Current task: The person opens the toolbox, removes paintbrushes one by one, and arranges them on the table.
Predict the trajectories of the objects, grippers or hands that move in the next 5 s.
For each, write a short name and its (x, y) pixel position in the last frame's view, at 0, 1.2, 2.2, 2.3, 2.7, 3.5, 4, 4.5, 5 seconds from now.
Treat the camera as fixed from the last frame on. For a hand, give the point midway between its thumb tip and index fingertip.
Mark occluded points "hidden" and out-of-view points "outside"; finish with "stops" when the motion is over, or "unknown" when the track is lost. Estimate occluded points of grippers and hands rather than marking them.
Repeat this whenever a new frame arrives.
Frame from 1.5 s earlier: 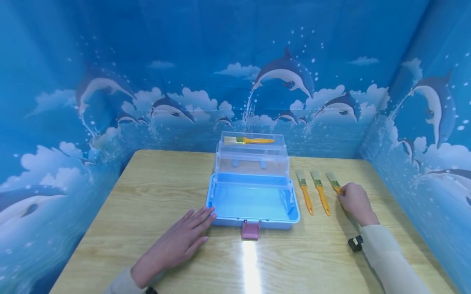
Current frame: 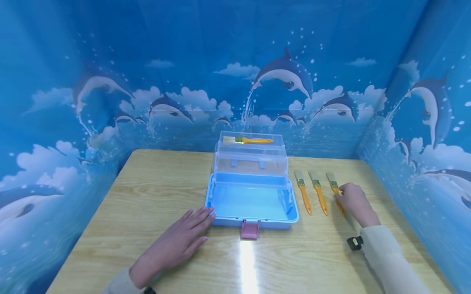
right hand: (337, 197) (287, 177) (261, 143) (259, 143) (253, 140) stops

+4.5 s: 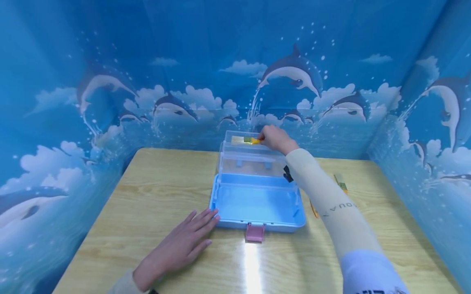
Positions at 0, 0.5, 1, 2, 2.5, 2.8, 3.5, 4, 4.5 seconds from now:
wide paintbrush with orange handle: (255, 140) (256, 141) (258, 137) (264, 136) (273, 138) (274, 138) (282, 141) (286, 146) (292, 149)
right hand: (257, 142) (257, 142) (260, 139) (266, 138) (276, 140) (277, 140) (285, 145) (288, 148) (295, 152)

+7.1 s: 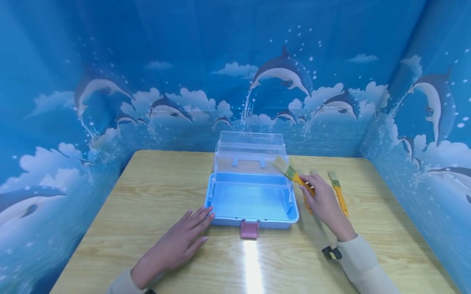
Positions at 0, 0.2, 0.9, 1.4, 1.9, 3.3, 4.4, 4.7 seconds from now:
wide paintbrush with orange handle: (297, 178) (302, 180) (318, 183) (328, 184) (337, 187) (355, 192) stops
right hand: (300, 182) (304, 184) (320, 187) (331, 189) (340, 192) (357, 196) (360, 197) (361, 196)

